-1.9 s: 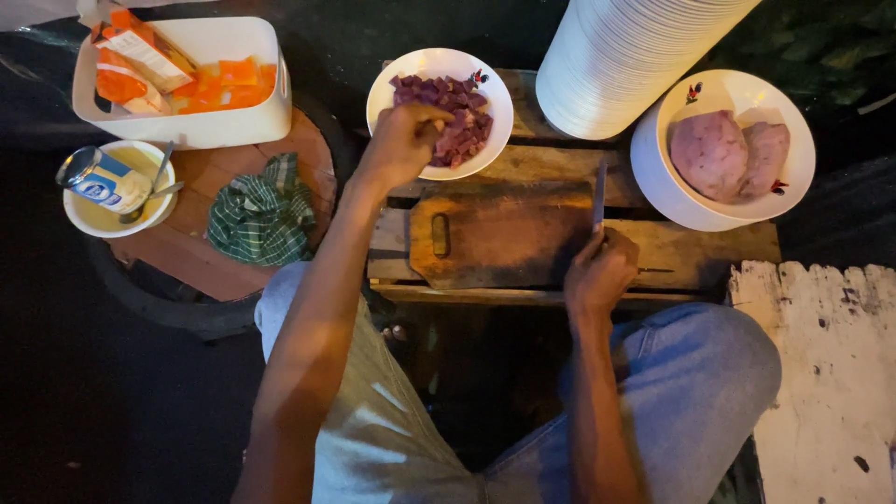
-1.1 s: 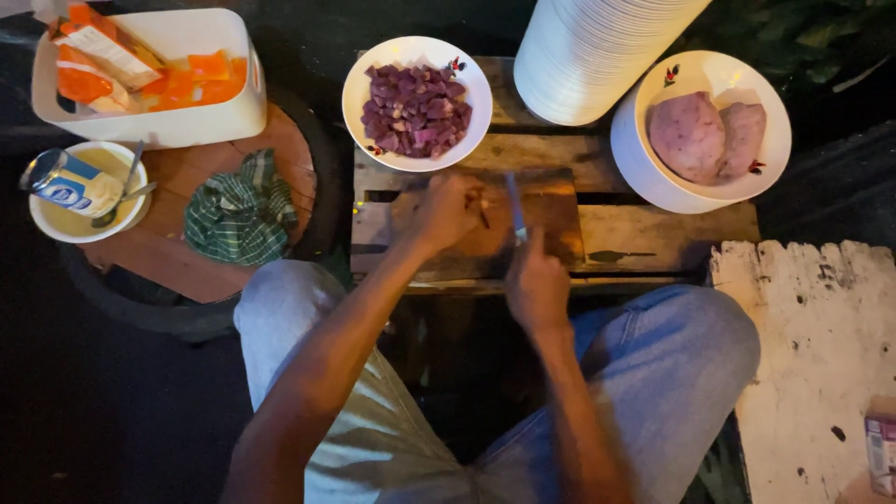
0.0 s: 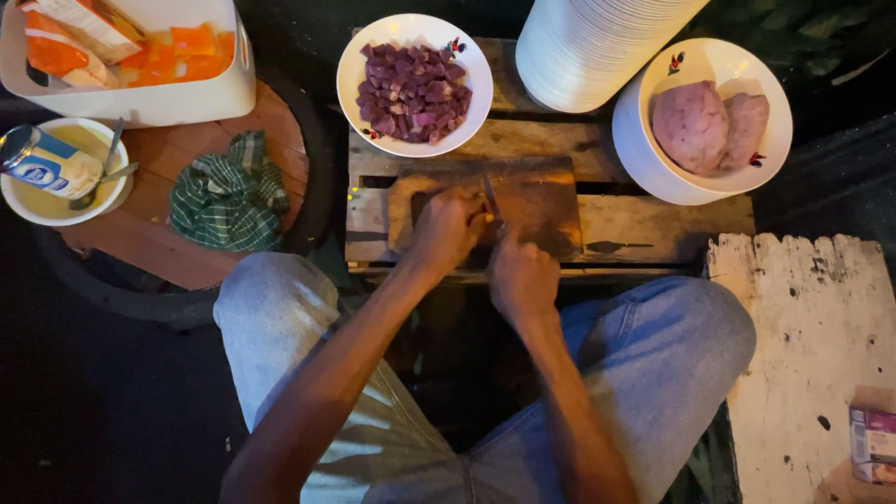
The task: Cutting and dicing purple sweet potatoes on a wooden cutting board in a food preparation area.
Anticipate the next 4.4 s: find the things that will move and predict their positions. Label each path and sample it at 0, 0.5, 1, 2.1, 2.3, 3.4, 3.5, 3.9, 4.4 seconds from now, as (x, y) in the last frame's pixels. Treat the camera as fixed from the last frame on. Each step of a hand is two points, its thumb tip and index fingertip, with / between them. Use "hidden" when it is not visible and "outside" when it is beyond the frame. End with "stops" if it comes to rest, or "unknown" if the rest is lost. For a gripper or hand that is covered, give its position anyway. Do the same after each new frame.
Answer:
small kitchen knife with pale handle: (496, 214) (509, 215) (499, 210) (501, 214) (558, 197) (564, 190) (563, 188) (563, 188) (560, 196)
small purple sweet potato piece: (486, 207) (490, 202) (471, 193) (482, 192) (479, 196) hidden hidden hidden hidden
small purple sweet potato piece: hidden hidden hidden hidden hidden hidden hidden (376, 130) (477, 202)
left hand: (484, 215)/(481, 210) (484, 226)/(482, 203) (481, 188)/(481, 196) (481, 196)/(464, 195) (483, 198)/(480, 186) (425, 102)/(437, 75) (385, 130)/(389, 98) (367, 116)/(384, 118) (471, 205)/(488, 198)
right hand: (508, 249)/(514, 236) (519, 249)/(523, 234) (510, 251)/(515, 221) (509, 241)/(510, 257) (558, 219)/(558, 219) (555, 218)/(581, 200) (554, 216)/(575, 211) (555, 212)/(569, 215) (552, 213)/(560, 220)

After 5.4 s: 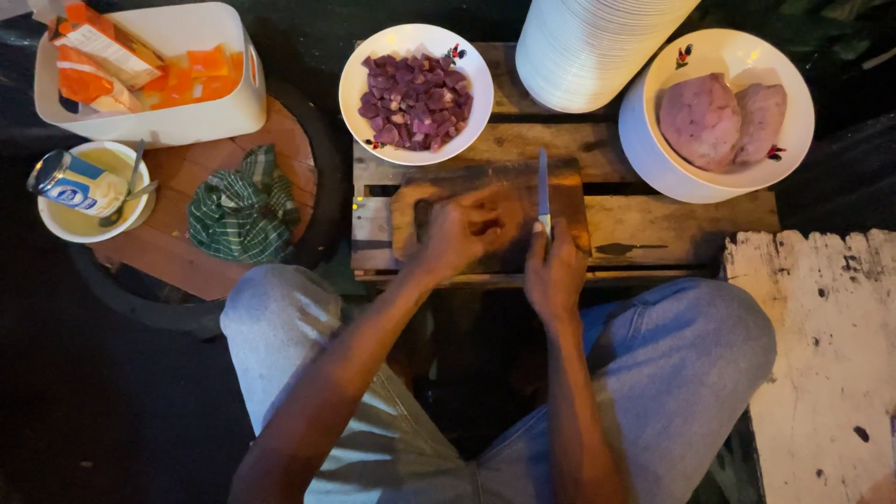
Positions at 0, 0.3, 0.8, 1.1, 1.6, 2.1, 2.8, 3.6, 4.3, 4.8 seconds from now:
small kitchen knife with pale handle: (543, 204) (544, 203) (519, 215) (510, 224) (508, 225) (507, 227) (527, 232) (567, 199) (564, 196) (526, 220)
left hand: (502, 233)/(503, 210) (510, 232)/(520, 215) (488, 224)/(496, 208) (494, 221)/(496, 209) (494, 221)/(498, 208) (504, 222)/(510, 210) (499, 219)/(494, 201) (419, 116)/(431, 87) (369, 147)/(367, 133) (463, 223)/(459, 202)
right hand: (538, 227)/(542, 233) (542, 226)/(545, 230) (521, 243)/(525, 237) (513, 252)/(516, 252) (513, 246)/(511, 258) (514, 244)/(510, 258) (536, 254)/(527, 270) (557, 221)/(559, 219) (552, 214)/(555, 223) (531, 247)/(529, 244)

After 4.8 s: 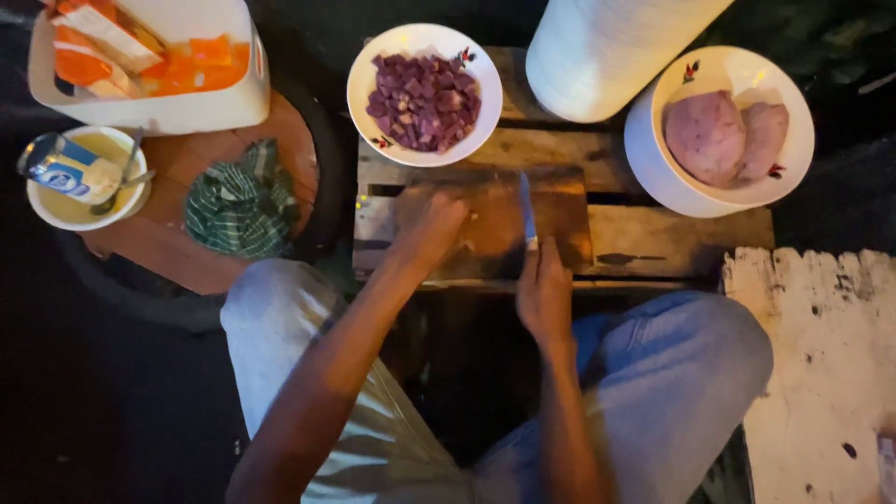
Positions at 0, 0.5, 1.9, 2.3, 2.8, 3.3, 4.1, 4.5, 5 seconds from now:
small kitchen knife with pale handle: (529, 224) (530, 221) (495, 236) (495, 233) (497, 233) (557, 225) (505, 217) (502, 213) (499, 221)
small purple sweet potato piece: (470, 217) (462, 239) (472, 219) (470, 210) (477, 211) (481, 213) (498, 203) (495, 199) (500, 196)
left hand: (467, 226)/(463, 205) (460, 236)/(471, 231) (469, 227)/(477, 198) (474, 212)/(471, 201) (478, 212)/(479, 197) (463, 213)/(453, 190) (497, 208)/(495, 199) (494, 204)/(496, 192) (484, 186)/(486, 177)
right hand: (533, 251)/(532, 248) (528, 243)/(525, 254) (494, 264)/(496, 260) (495, 266)/(495, 257) (497, 255)/(497, 248) (555, 246)/(555, 236) (506, 257)/(509, 255) (505, 238)/(501, 248) (497, 243)/(506, 261)

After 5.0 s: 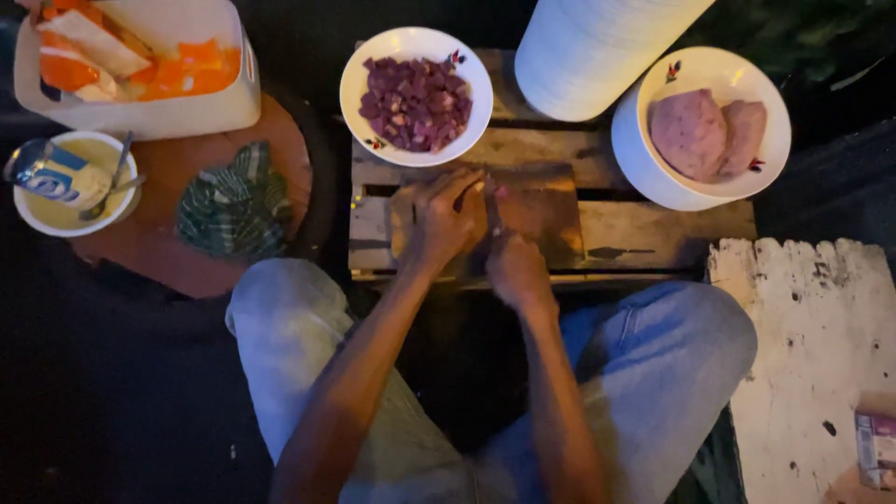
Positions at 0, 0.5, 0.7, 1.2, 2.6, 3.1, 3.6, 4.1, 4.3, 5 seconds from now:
small kitchen knife with pale handle: (494, 217) (558, 180) (552, 181) (550, 182) stops
small purple sweet potato piece: (497, 192) (517, 201) hidden hidden hidden hidden hidden hidden hidden hidden
small purple sweet potato piece: hidden hidden hidden hidden hidden hidden hidden (425, 106) (438, 118) (453, 122)
left hand: (481, 183)/(483, 173) (519, 199)/(516, 182) (515, 201)/(516, 191) (430, 110)/(432, 87) (401, 131)/(391, 118) (395, 113)/(393, 84) (434, 132)/(437, 117) (421, 108)/(432, 97) (441, 121)/(451, 104) (454, 120)/(460, 98)
right hand: (493, 238)/(502, 255) (560, 206)/(570, 202) stops

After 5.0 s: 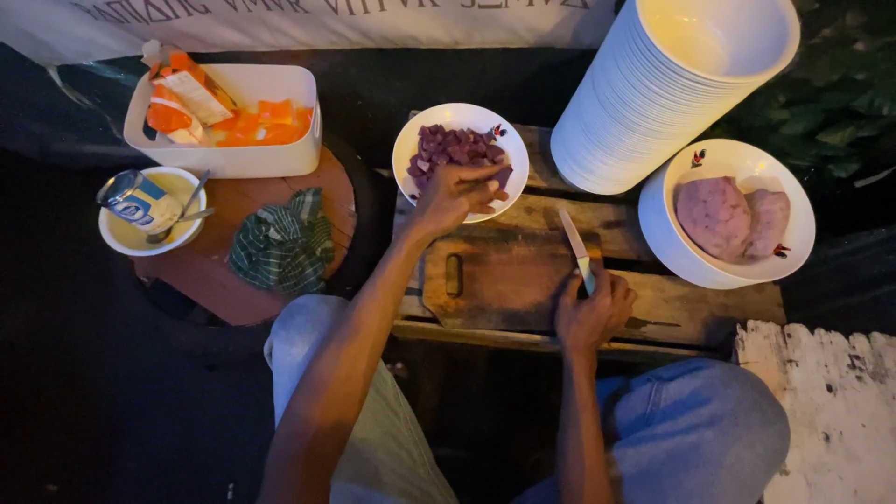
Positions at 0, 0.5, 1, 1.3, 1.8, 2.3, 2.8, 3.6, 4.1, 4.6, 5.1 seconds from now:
small kitchen knife with pale handle: (578, 252) (578, 253) (585, 250) (587, 250) (586, 250) (587, 250) (588, 251) (589, 255) (591, 254) (550, 274) (539, 271)
small purple sweet potato piece: (494, 186) (505, 214) (530, 262) (533, 266) (533, 263) (529, 260) (529, 245) (500, 195) (511, 205) (527, 249) (522, 255)
left hand: (496, 185)/(502, 167) (509, 219)/(513, 202) (539, 271)/(527, 249) (526, 290)/(541, 241) (538, 281)/(539, 253) (526, 264)/(523, 253) (526, 275)/(532, 243) (496, 205)/(497, 193) (512, 216)/(508, 197) (519, 242)/(530, 223) (526, 256)/(523, 245)
right hand: (579, 272)/(592, 263) (578, 271)/(588, 265) (583, 264)/(592, 262) (584, 266)/(595, 264) (586, 265)/(594, 265) (586, 264)/(594, 264) (586, 264)/(595, 265) (588, 268)/(596, 267) (587, 272)/(595, 270) (548, 308)/(570, 284) (543, 295)/(552, 285)

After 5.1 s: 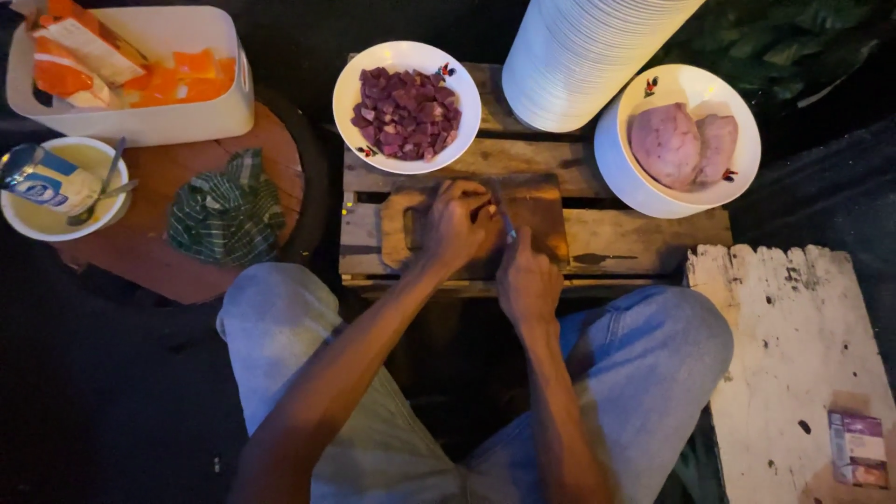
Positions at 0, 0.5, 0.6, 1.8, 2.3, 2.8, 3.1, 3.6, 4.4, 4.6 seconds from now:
small kitchen knife with pale handle: (507, 225) (502, 221) (500, 219) (504, 235) (504, 233) (519, 237) (565, 207) (562, 200) (560, 204) (559, 207)
left hand: (492, 211)/(488, 199) (492, 210)/(486, 201) (492, 210)/(486, 201) (493, 223)/(487, 210) (487, 226)/(480, 193) (491, 210)/(487, 198) (490, 218)/(491, 198) (521, 212)/(523, 205) (407, 100)/(421, 70) (381, 111)/(387, 103)
right hand: (512, 250)/(520, 239) (516, 248)/(516, 244) (511, 249)/(511, 245) (508, 264)/(512, 266) (515, 266)/(517, 265) (529, 260)/(527, 267) (559, 223)/(562, 237) (560, 220)/(568, 227) (555, 226)/(567, 231) (558, 227)/(565, 235)

